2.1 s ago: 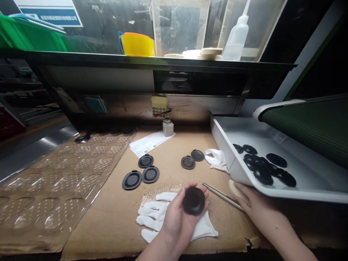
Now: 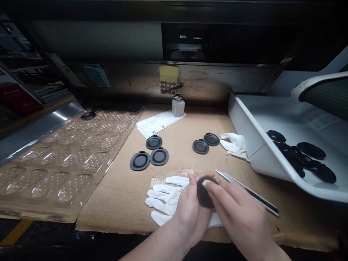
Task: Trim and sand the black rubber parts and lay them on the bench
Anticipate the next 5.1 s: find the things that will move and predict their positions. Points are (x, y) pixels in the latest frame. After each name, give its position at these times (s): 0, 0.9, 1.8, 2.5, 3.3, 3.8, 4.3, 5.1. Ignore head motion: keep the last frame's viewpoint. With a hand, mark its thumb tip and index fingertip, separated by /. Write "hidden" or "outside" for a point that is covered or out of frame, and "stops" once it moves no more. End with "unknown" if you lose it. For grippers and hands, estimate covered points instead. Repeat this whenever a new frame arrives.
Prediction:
black round rubber part: (206, 193) (209, 192) (206, 188) (201, 185) (202, 186) (204, 188) (204, 160) (197, 134)
beige half-round sanding pad: (207, 184) (217, 196) (278, 191) stops
silver utility knife: (247, 192) (247, 192) (240, 182) (209, 187) (209, 188) (238, 184) (259, 195) (259, 195)
left hand: (189, 174)/(212, 176) (194, 175)/(215, 180) (191, 174)/(202, 167) (189, 174)/(197, 168) (192, 174)/(200, 170) (192, 174)/(202, 170) (194, 173)/(211, 177) (210, 181)/(212, 179)
right hand: (218, 195)/(209, 184) (226, 204)/(216, 194) (239, 186)/(240, 177) (216, 200)/(211, 183) (215, 201)/(209, 184) (234, 194)/(230, 179) (203, 145)/(202, 149) (290, 134)/(294, 129)

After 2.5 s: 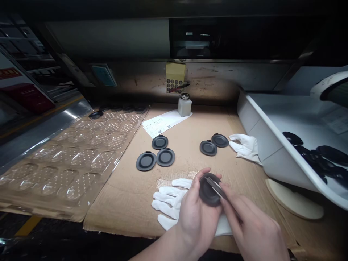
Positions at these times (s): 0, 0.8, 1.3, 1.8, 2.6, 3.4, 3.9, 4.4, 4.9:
black round rubber part: (210, 189) (211, 190) (214, 192) (213, 162) (204, 135) stops
beige half-round sanding pad: (294, 200) (294, 200) (294, 200) (294, 200) (294, 200) (281, 191) (255, 222) (237, 218) (222, 189)
silver utility knife: (220, 192) (221, 194) (253, 191) (283, 207) stops
left hand: (197, 177)/(206, 171) (200, 178)/(209, 173) (201, 177)/(211, 173) (203, 176)/(221, 181) (221, 186)/(222, 183) (211, 179)/(221, 178) (203, 179)/(217, 178) (204, 180)/(220, 181) (199, 176)/(222, 180)
right hand: (227, 206)/(221, 187) (225, 207)/(219, 188) (247, 201)/(242, 184) (212, 147)/(210, 150) (311, 136)/(315, 130) (274, 193)/(268, 179) (261, 231)/(251, 211) (246, 220)/(231, 205) (226, 194)/(219, 182)

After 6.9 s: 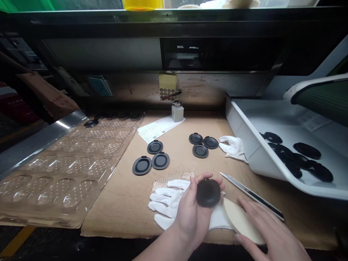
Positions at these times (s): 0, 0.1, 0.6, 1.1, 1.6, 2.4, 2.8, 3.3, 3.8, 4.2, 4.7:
black round rubber part: (208, 193) (209, 193) (210, 194) (210, 193) (208, 191) (203, 188) (203, 189) (205, 189) (212, 198) (218, 193) (215, 189)
beige half-round sanding pad: (243, 221) (244, 222) (252, 213) (248, 214) (252, 201) (258, 185) stops
silver utility knife: (252, 196) (252, 196) (252, 196) (252, 196) (235, 181) (208, 187) (208, 188) (228, 189) hidden hidden hidden
left hand: (192, 178)/(209, 176) (193, 178)/(210, 176) (196, 178)/(210, 176) (196, 178)/(208, 177) (194, 177)/(206, 175) (191, 177)/(200, 173) (192, 177)/(201, 174) (192, 177)/(201, 174) (199, 177)/(219, 181) (201, 179)/(225, 187) (200, 179)/(225, 185)
right hand: (240, 232)/(240, 200) (242, 234)/(243, 203) (252, 213)/(251, 206) (252, 214)/(239, 205) (240, 190)/(241, 180) (216, 201)/(211, 184) (216, 202)/(210, 185) (228, 199)/(223, 182) (214, 179)/(208, 181) (216, 177)/(215, 185) (214, 175)/(213, 185)

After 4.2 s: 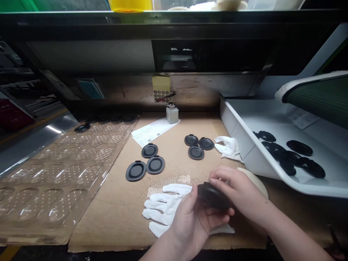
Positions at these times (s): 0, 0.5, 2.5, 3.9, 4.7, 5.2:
black round rubber part: (214, 196) (211, 193) (213, 156) stops
black round rubber part: hidden hidden outside (202, 194) (203, 194) (200, 196)
beige half-round sanding pad: (256, 182) (256, 182) (256, 182) (209, 217) (211, 212) (216, 200)
left hand: (197, 183)/(221, 190) (196, 182)/(221, 189) (242, 214)/(233, 194) (189, 182)/(204, 181) (191, 182)/(205, 182) (186, 181)/(200, 180)
right hand: (211, 180)/(211, 188) (210, 178)/(209, 189) (341, 80)/(346, 80) (224, 210)/(211, 206) (227, 210)/(212, 205) (217, 209)/(216, 186)

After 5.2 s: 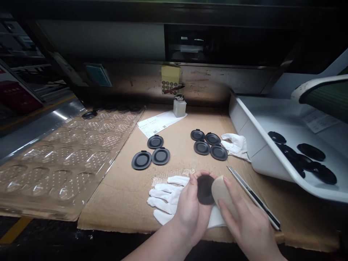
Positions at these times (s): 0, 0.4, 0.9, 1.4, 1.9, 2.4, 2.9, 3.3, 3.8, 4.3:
black round rubber part: (206, 189) (207, 189) (208, 190) (207, 192) (213, 186) (211, 192) (208, 198) (209, 193) (202, 194) (209, 192)
beige half-round sanding pad: (222, 194) (222, 192) (226, 189) (228, 188) (199, 190) (201, 180) (202, 171) (250, 187) (203, 178) (257, 190)
left hand: (192, 173)/(207, 174) (192, 173)/(207, 174) (193, 174)/(208, 175) (188, 172)/(211, 175) (185, 174)/(214, 181) (191, 174)/(217, 179) (195, 175)/(216, 176) (190, 173)/(213, 173) (192, 173)/(213, 175) (184, 172)/(211, 174)
right hand: (222, 203)/(223, 181) (218, 201)/(220, 181) (227, 196)/(227, 175) (225, 197)/(229, 173) (204, 197)/(202, 173) (204, 189)/(203, 169) (209, 182)/(205, 163) (253, 192)/(260, 171) (209, 191)/(206, 174) (257, 200)/(259, 175)

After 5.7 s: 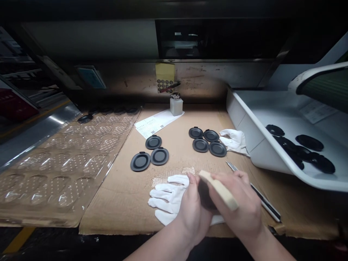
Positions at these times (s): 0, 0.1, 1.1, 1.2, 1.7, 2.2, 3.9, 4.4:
black round rubber part: (205, 195) (204, 196) (212, 191) (212, 190) (213, 192) (217, 197) (226, 203) (228, 205)
beige half-round sanding pad: (219, 190) (217, 195) (241, 217) (246, 211) (269, 200) (261, 218) (276, 183) (276, 183)
silver utility knife: (257, 193) (257, 193) (257, 193) (257, 193) (257, 193) (257, 193) hidden (270, 210)
left hand: (190, 175)/(214, 178) (190, 174)/(214, 178) (196, 173)/(215, 176) (198, 173)/(216, 176) (198, 173)/(215, 173) (203, 174)/(220, 177) (248, 225)/(240, 190) (246, 224)/(241, 189)
right hand: (214, 192)/(212, 185) (214, 192)/(211, 185) (231, 217)/(226, 207) (235, 209)/(230, 199) (259, 199)/(250, 188) (252, 212)/(240, 208) unknown

